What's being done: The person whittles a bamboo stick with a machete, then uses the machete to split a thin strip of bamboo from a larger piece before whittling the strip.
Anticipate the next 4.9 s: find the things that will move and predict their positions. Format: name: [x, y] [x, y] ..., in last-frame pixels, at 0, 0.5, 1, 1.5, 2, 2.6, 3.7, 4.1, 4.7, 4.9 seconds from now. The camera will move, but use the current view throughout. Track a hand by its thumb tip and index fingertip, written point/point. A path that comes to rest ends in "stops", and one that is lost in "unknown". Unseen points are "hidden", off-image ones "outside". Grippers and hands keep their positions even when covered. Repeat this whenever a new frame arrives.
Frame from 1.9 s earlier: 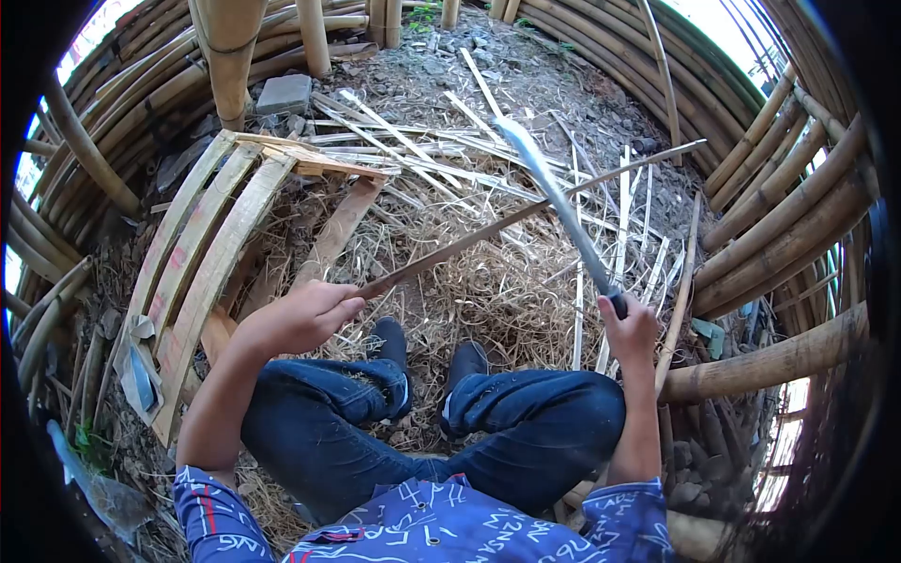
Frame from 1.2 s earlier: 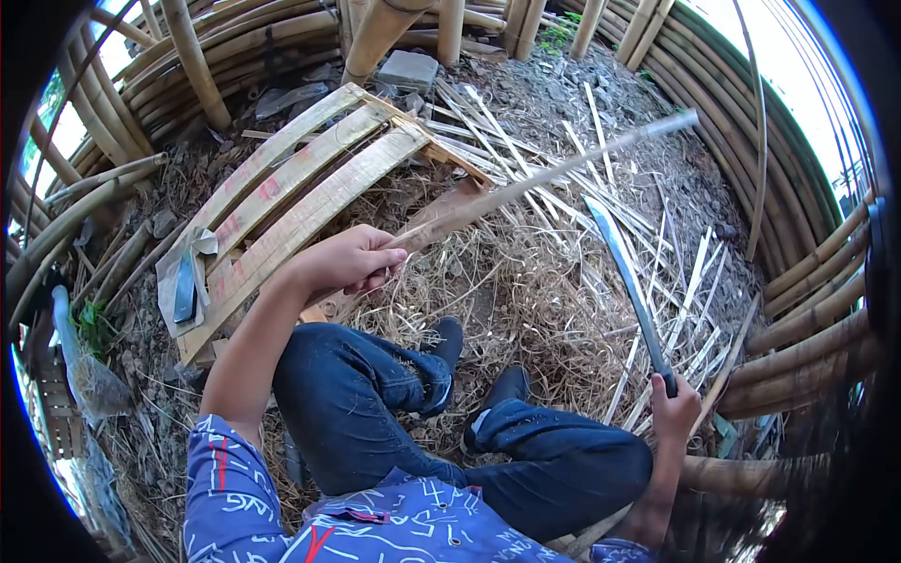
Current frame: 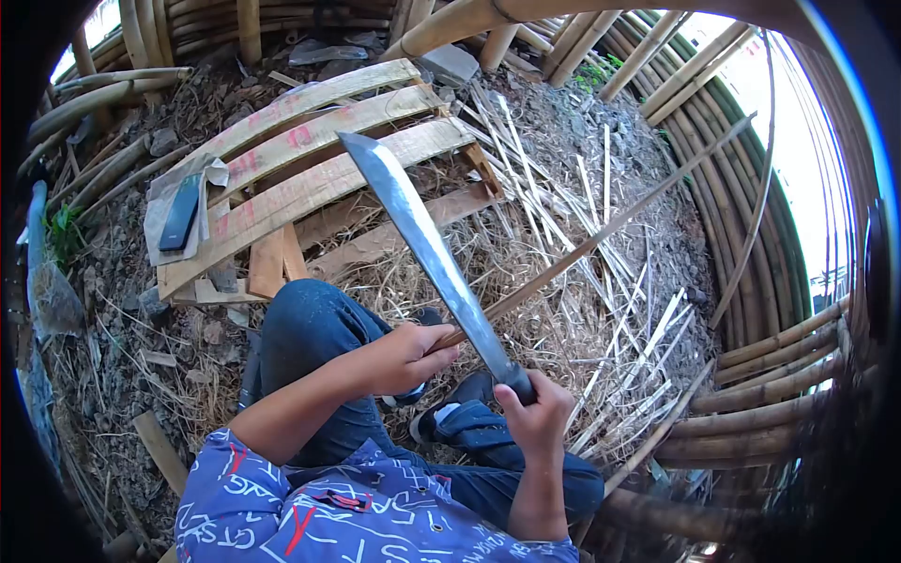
machete with black handle: [439, 263] [529, 266] [431, 352] [486, 340] [429, 346] [411, 351] [428, 332] [430, 332] [480, 310] [482, 307]
long flat bamboo stick: [577, 253] [547, 291] [466, 348] [463, 362] [469, 361] [463, 371] [463, 361] stops
left hand: [460, 351]/[453, 350] [462, 358]/[464, 366] [411, 409]/[402, 421] [384, 417]/[377, 428] [397, 415]/[389, 427] [391, 427]/[383, 437] [392, 417]/[385, 428] [393, 416]/[386, 427] [386, 419]/[379, 431] [385, 419]/[379, 430]
right hand: [489, 382]/[516, 376] [545, 363]/[565, 366] [469, 417]/[493, 418] [491, 395]/[498, 414] [461, 407]/[477, 420] [447, 407]/[467, 418] [445, 400]/[445, 415] [455, 390]/[469, 402] [495, 360]/[505, 378] [495, 360]/[503, 378]

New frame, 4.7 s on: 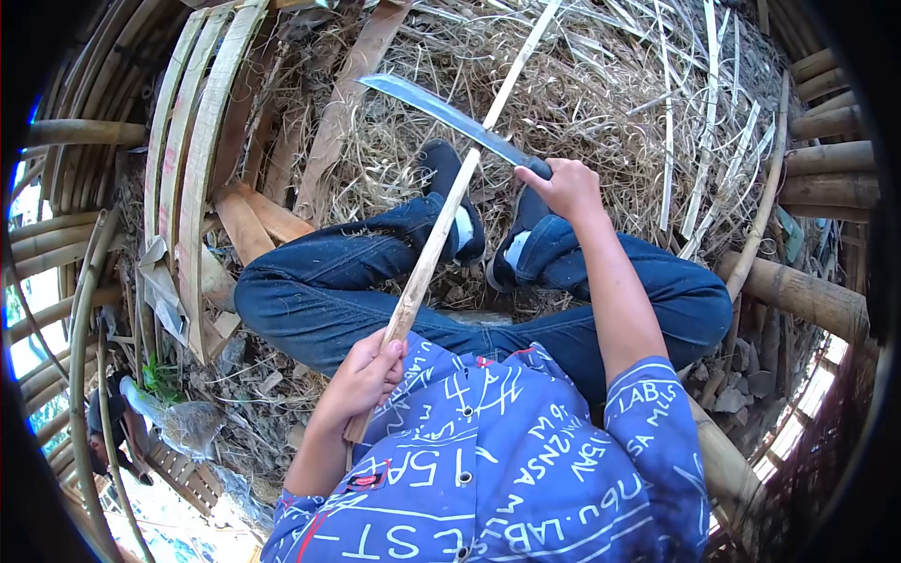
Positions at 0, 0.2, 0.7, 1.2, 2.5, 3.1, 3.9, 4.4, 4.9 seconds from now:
machete with black handle: [459, 121] [457, 117] [466, 116] [472, 118] [382, 179] [480, 103] [468, 99] [394, 180] [390, 178]
long flat bamboo stick: [450, 207] [449, 207] [455, 204] [454, 202] [441, 196] [446, 205] [437, 204] [438, 186] [440, 197]
left hand: [400, 336]/[402, 352] [399, 335]/[401, 350] [404, 337]/[406, 351] [406, 334]/[406, 348] [409, 308]/[409, 321] [408, 330]/[411, 342] [381, 352]/[382, 366] [367, 360]/[366, 373] [367, 379]/[367, 388]
right hand: [515, 168]/[550, 179] [515, 168]/[547, 180] [511, 174]/[537, 191] [504, 182]/[524, 213] [463, 226]/[504, 221] [523, 163]/[545, 181] [522, 153]/[547, 167] [478, 209]/[513, 205] [480, 212]/[515, 200]

